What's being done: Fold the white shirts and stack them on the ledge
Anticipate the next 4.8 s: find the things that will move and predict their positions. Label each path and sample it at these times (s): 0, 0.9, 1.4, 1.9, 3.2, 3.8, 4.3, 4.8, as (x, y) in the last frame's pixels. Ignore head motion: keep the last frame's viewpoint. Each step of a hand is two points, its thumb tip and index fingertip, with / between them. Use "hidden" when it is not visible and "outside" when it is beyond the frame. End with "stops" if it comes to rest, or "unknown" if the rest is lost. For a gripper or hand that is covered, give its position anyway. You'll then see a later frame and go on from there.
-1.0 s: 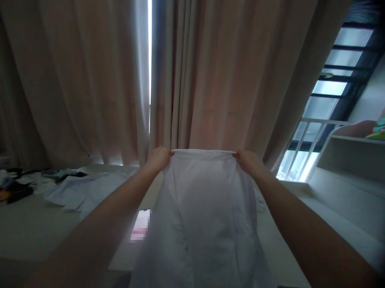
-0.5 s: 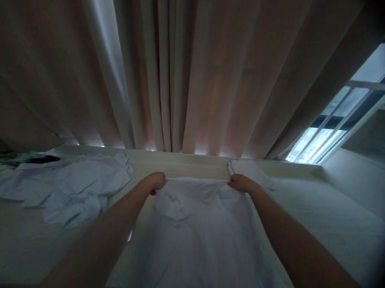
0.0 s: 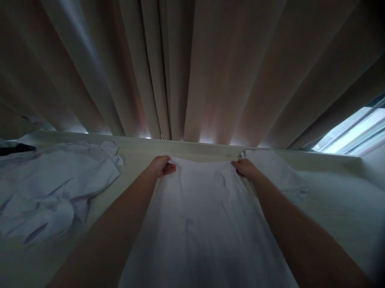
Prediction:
white long-sleeved button-up shirt: (206, 238) (201, 241) (202, 260) outside outside (201, 244) (201, 239) (204, 250)
left hand: (173, 157)/(175, 161) (179, 207)/(174, 194) (174, 273)/(170, 260) outside/(180, 280) (170, 284)/(173, 268) unknown
right hand: (232, 162)/(234, 170) (221, 201)/(219, 190) (232, 235)/(233, 234) (205, 275)/(205, 259) (219, 283)/(220, 274) (207, 220)/(213, 203) (210, 213)/(215, 198) (209, 236)/(210, 231)

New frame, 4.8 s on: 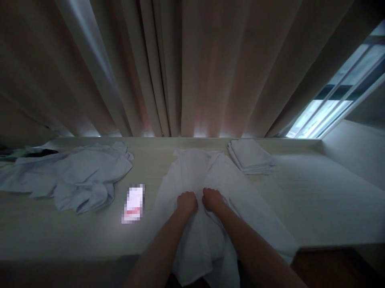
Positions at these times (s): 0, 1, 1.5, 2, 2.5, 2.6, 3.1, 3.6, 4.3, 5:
white long-sleeved button-up shirt: (201, 205) (202, 209) (203, 209) (206, 211) (205, 215) (205, 215) (207, 220) (207, 218) (203, 213) (196, 209)
left hand: (194, 198)/(192, 199) (169, 202)/(164, 202) (169, 200)/(167, 205) (165, 204)/(162, 203) (167, 221)/(167, 216) (167, 222)/(167, 216) (163, 228)/(162, 224) (164, 227)/(164, 224) unknown
right hand: (204, 196)/(205, 194) (224, 197)/(227, 204) (228, 200)/(229, 202) (248, 195)/(252, 194) (246, 235)/(246, 228) (249, 234)/(248, 228) (228, 243)/(229, 240) (252, 221)/(255, 215) (217, 220)/(219, 206) unknown

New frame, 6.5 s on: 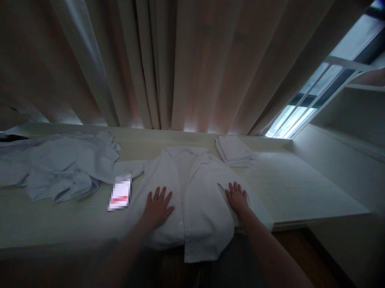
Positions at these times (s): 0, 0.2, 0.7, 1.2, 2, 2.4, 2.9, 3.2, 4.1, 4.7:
white long-sleeved button-up shirt: (187, 197) (186, 196) (184, 192) (182, 188) (183, 185) (183, 187) (182, 186) (183, 190) (182, 201) (184, 199)
left hand: (172, 208)/(172, 194) (173, 203)/(171, 192) (181, 185)/(177, 175) (173, 154)/(172, 152) (180, 150)/(183, 146) (179, 168)/(180, 160) (180, 171)/(178, 164) (176, 185)/(175, 174) (146, 205)/(144, 196) (140, 199)/(139, 194)
right hand: (227, 192)/(230, 185) (228, 184)/(230, 178) (188, 174)/(194, 166) (200, 155)/(203, 153) unknown

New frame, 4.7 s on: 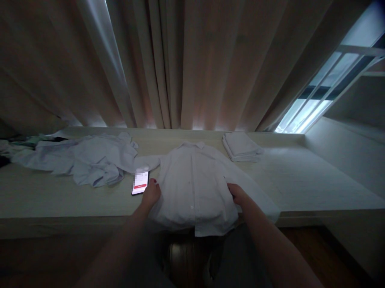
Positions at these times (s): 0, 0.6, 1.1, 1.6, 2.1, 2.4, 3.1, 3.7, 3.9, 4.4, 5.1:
white long-sleeved button-up shirt: (194, 186) (193, 187) (194, 186) (194, 186) (194, 184) (194, 183) (193, 179) (191, 180) (190, 181) (190, 180) (193, 178)
left hand: (157, 185)/(156, 181) (149, 186)/(150, 181) (152, 186)/(150, 187) (167, 190)/(165, 181) (187, 195)/(184, 184) (184, 179)/(182, 170) (182, 171)/(179, 163) (200, 182)/(200, 173) (198, 184)/(199, 174) (198, 184)/(199, 174) (198, 175)/(198, 167)
right hand: (223, 182)/(220, 187) (234, 180)/(235, 179) (237, 184)/(239, 186) (225, 186)/(227, 178) (207, 190)/(209, 180) (207, 177)/(210, 168) (202, 167)/(206, 160) (239, 173)/(242, 173) (246, 171)/(247, 172) (253, 158)/(257, 151) (252, 161)/(254, 155)

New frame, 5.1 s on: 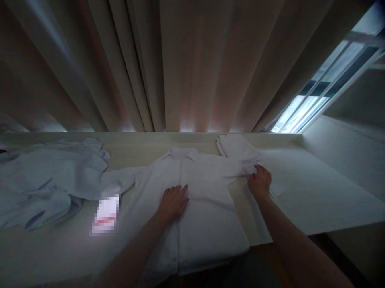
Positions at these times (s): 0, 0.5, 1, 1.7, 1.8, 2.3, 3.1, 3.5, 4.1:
white long-sleeved button-up shirt: (180, 203) (181, 198) (175, 191) (176, 197) (176, 198) (176, 200) (176, 203) stops
left hand: (187, 200)/(186, 187) (171, 172)/(168, 163) (164, 167)/(161, 159) (167, 190)/(164, 178) (169, 198)/(166, 184) unknown
right hand: (255, 175)/(256, 167) (188, 171)/(191, 161) unknown

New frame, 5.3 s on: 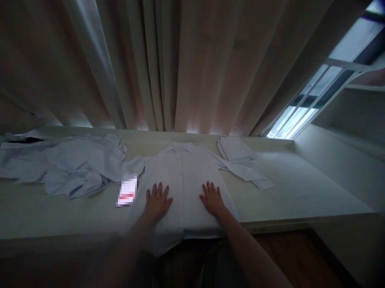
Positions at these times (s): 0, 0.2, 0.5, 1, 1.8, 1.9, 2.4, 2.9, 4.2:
left hand: (170, 199)/(167, 187) (172, 199)/(170, 187) (171, 198)/(170, 187) (172, 198)/(170, 186) (173, 198)/(170, 187) (172, 198)/(170, 187) (172, 198)/(169, 187) (171, 199)/(168, 187) (156, 194)/(158, 186)
right hand: (201, 196)/(203, 185) (209, 189)/(211, 180) (244, 181)/(250, 174) (251, 179)/(256, 175) (265, 177)/(270, 177) (265, 182)/(268, 185) (270, 183)/(271, 185) (253, 120)/(254, 125) (179, 182)/(181, 174)

